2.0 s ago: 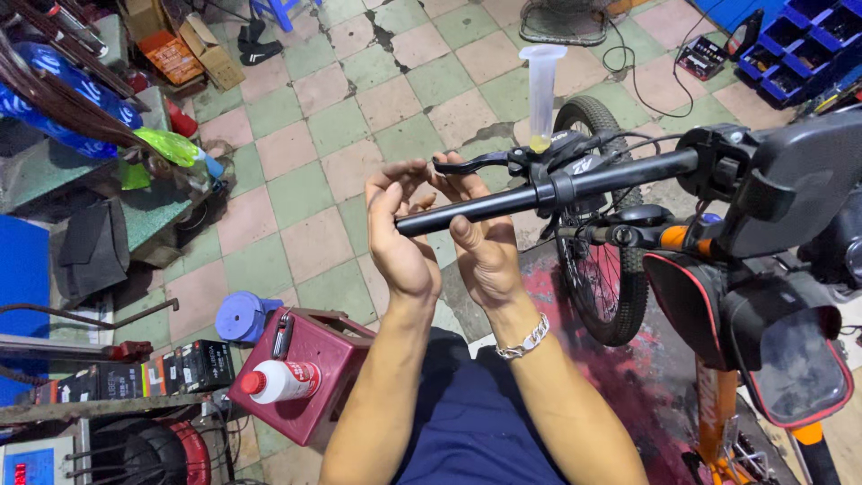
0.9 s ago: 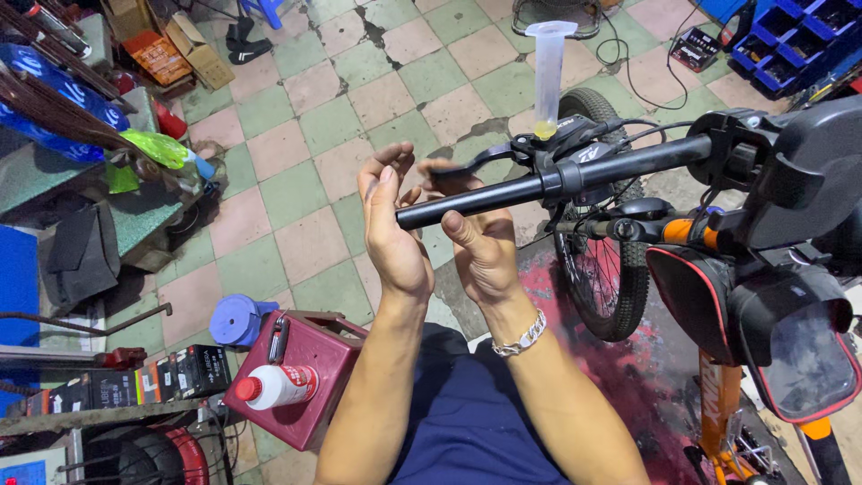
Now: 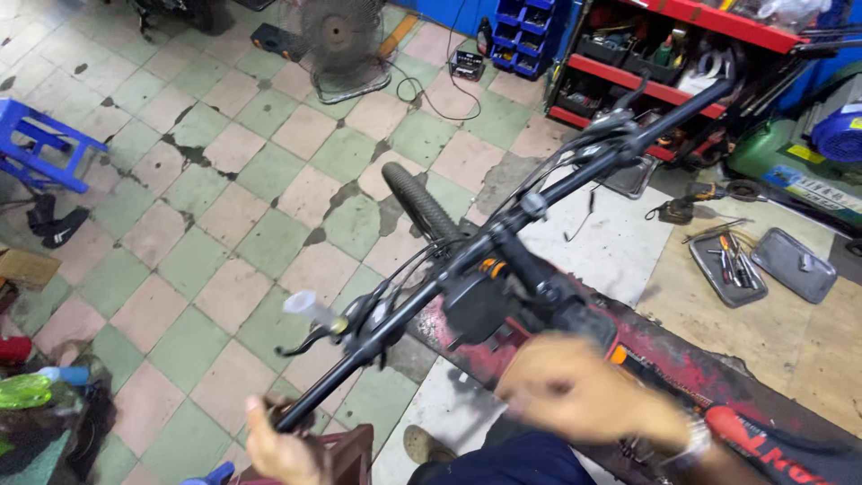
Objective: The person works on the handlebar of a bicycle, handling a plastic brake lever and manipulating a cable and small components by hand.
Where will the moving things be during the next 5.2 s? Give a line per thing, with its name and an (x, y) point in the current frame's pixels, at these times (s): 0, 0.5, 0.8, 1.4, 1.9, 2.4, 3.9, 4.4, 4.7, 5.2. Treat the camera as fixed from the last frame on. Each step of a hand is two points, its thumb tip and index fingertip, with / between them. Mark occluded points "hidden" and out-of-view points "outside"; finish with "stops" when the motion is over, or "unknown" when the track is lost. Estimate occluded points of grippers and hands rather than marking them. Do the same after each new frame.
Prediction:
orange bicycle with black handlebar: (505, 269) (549, 222) (570, 190) (562, 178) (572, 173) (578, 172) (490, 240) (406, 288) (386, 294) (405, 280)
black brake lever with bleed syringe: (310, 339) (310, 339) (310, 339) (310, 339) (310, 339) (310, 339) (310, 339) (293, 330) (306, 345) (305, 335)
black brake lever: (628, 100) (655, 60) (675, 57) (686, 44) (712, 35) (719, 37) hidden hidden hidden hidden
left hand: (250, 407)/(280, 406) (541, 253)/(508, 256) (664, 143)/(621, 83) (659, 137)/(618, 84) (691, 81)/(686, 75) (696, 86)/(691, 78) (274, 399)/(296, 394) (253, 426)/(266, 432) (249, 429)/(256, 440) (285, 393)/(277, 366)
right hand: (519, 407)/(514, 395) (690, 103)/(656, 54) (682, 86)/(686, 67) (711, 104)/(684, 60) (704, 110)/(684, 68) (709, 109)/(691, 67) (576, 227)/(557, 162) (310, 428)/(304, 347) (294, 405)/(294, 359) (325, 398)/(320, 364)

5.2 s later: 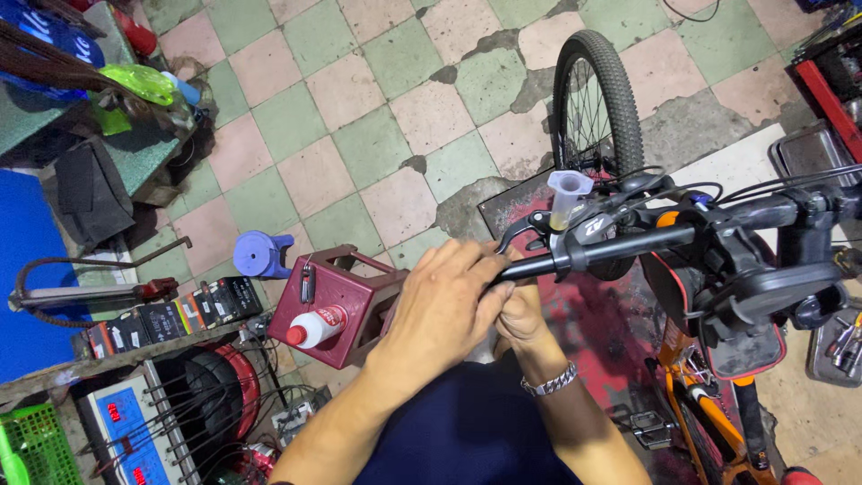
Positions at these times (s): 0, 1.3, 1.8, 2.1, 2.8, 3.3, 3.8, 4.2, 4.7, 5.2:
orange bicycle with black handlebar: (700, 242) (721, 250) (720, 252) (722, 251) (719, 254) (721, 256) (727, 258) stops
left hand: (508, 292)/(508, 256) (454, 234)/(452, 207) (452, 230)/(450, 205) (453, 231)/(450, 205) (453, 231)/(451, 205) (469, 236)/(459, 214) (453, 233)/(448, 208) (448, 224)/(447, 239) (444, 229)/(437, 195) (445, 232)/(438, 197)
right hand: (492, 292)/(488, 250) (479, 302)/(478, 211) (473, 298)/(473, 247) (478, 301)/(481, 219) (471, 299)/(476, 247) (478, 287)/(466, 288) (479, 285)/(466, 284) (477, 286)/(467, 282) (493, 301)/(480, 214) (484, 300)/(474, 229)

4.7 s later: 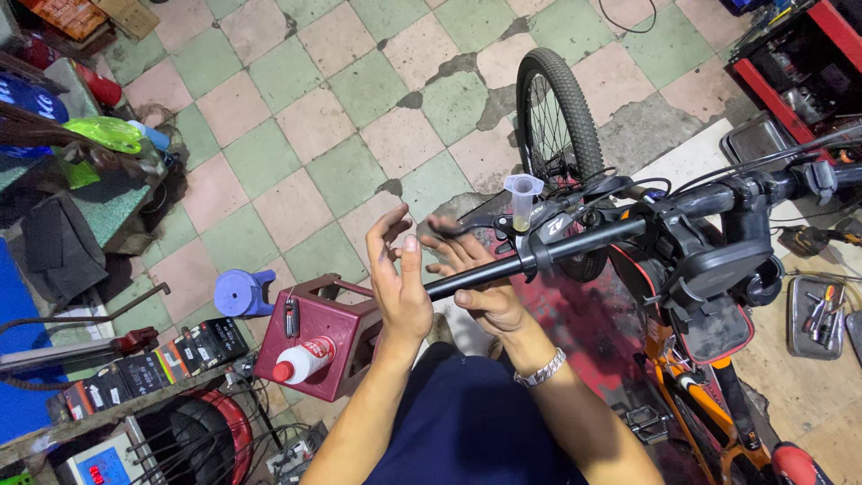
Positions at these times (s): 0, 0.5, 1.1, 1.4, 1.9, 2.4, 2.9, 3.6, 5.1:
orange bicycle with black handlebar: (663, 237) (664, 238) (660, 237) (660, 236) (660, 234) (657, 232) (639, 226) (647, 225) (661, 236)
left hand: (409, 240)/(400, 210) (410, 243)/(401, 212) (409, 240)/(403, 209) (416, 236)/(427, 229) (408, 234)/(415, 244) (408, 235)/(421, 235) (396, 233)/(410, 235) (399, 230)/(418, 223) (407, 237)/(406, 204)
right hand: (462, 303)/(444, 224) (455, 304)/(440, 238) (464, 301)/(455, 224) (455, 296)/(459, 220) (505, 297)/(465, 262) (451, 317)/(447, 304) (437, 248)/(448, 251) (429, 297)/(432, 283) (452, 298)/(448, 243)

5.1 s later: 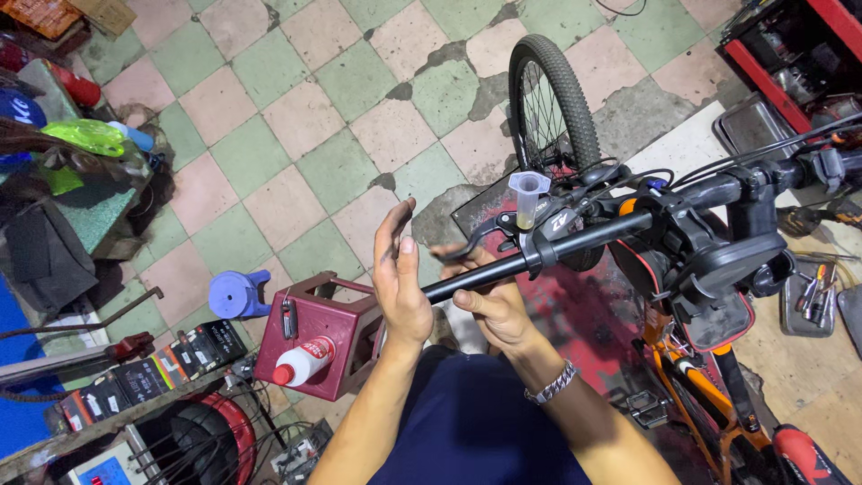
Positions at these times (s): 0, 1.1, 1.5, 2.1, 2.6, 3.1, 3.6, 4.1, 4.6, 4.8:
orange bicycle with black handlebar: (667, 232) (670, 233) (670, 232) (671, 232) (670, 231) (669, 231) (671, 230) (672, 231) (675, 222) (679, 216)
black brake lever with bleed syringe: (478, 233) (476, 220) (477, 226) (475, 218) (474, 218) (474, 232) (475, 218) (476, 235) (476, 217) (477, 212)
left hand: (407, 240)/(405, 205) (410, 238)/(408, 203) (408, 238)/(407, 203) (409, 237)/(410, 202) (414, 235)/(422, 207) (409, 232)/(416, 249) (414, 232)/(414, 201) (406, 234)/(424, 251) (491, 290)/(440, 208) (491, 263)/(454, 206)
right hand: (455, 299)/(448, 242) (461, 298)/(452, 228) (458, 296)/(447, 233) (462, 299)/(451, 228) (454, 296)/(449, 247) (452, 291)/(449, 274) (453, 291)/(449, 274) (452, 290)/(449, 275) (461, 293)/(456, 271) (472, 300)/(464, 268)

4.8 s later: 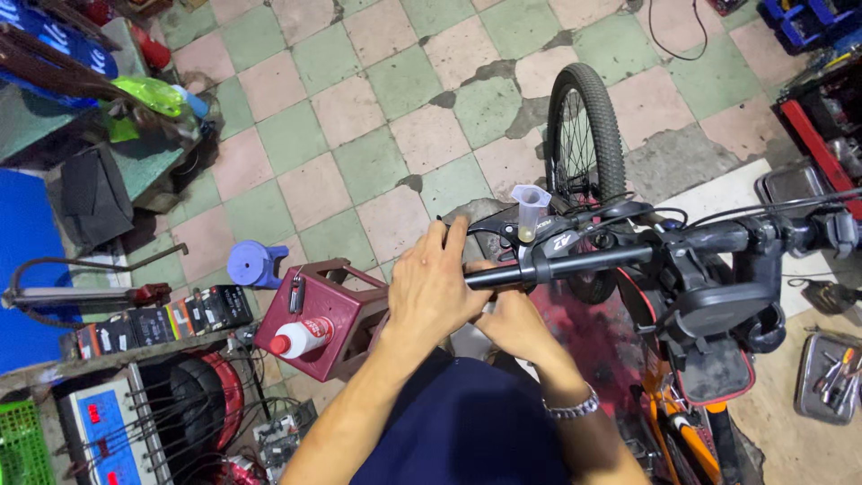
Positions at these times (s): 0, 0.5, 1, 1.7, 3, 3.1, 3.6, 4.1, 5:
orange bicycle with black handlebar: (676, 263) (688, 254) (691, 253) (692, 259) (695, 262) (693, 263) (691, 270) (678, 280) (646, 317)
black brake lever with bleed syringe: (482, 225) (492, 219) (497, 220) (497, 223) (498, 225) (495, 231) (494, 223) (485, 230) (477, 257)
left hand: (488, 276)/(462, 216) (486, 257)/(470, 210) (487, 257)/(477, 208) (493, 255)/(483, 210) (500, 261)/(477, 226) (495, 265)/(474, 242) (493, 275)/(458, 191) (393, 229)/(409, 212) (383, 250)/(407, 264)
right hand: (467, 310)/(464, 277) (471, 311)/(471, 274) (470, 316)/(470, 288) (469, 317)/(470, 292) (474, 314)/(479, 295) (472, 319)/(474, 297) (443, 314)/(444, 238) (450, 298)/(462, 219) (444, 311)/(453, 234)

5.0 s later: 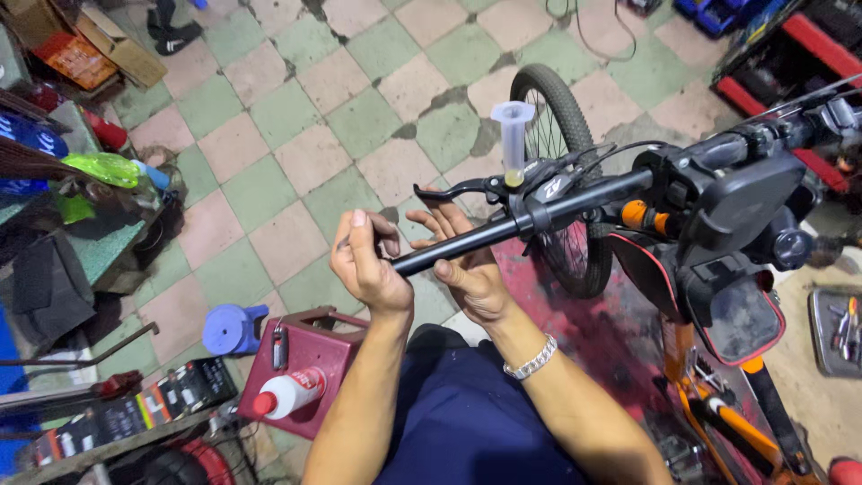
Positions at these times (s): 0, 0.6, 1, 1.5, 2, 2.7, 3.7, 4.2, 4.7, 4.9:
orange bicycle with black handlebar: (660, 222) (674, 264) (673, 275) (669, 271) (676, 254) (671, 254) (671, 257) (671, 242) (677, 206) (672, 203)
black brake lever with bleed syringe: (461, 187) (464, 215) (459, 215) (464, 218) (460, 207) (462, 202) (460, 207) (461, 211) (455, 179) (458, 194)
right hand: (436, 270)/(431, 194) (431, 261)/(431, 221) (439, 277)/(432, 185) (438, 261)/(428, 216) (429, 277)/(428, 187) (427, 276)/(437, 190) (428, 276)/(434, 192) (431, 267)/(428, 207) (433, 259)/(428, 181) (430, 262)/(429, 203)

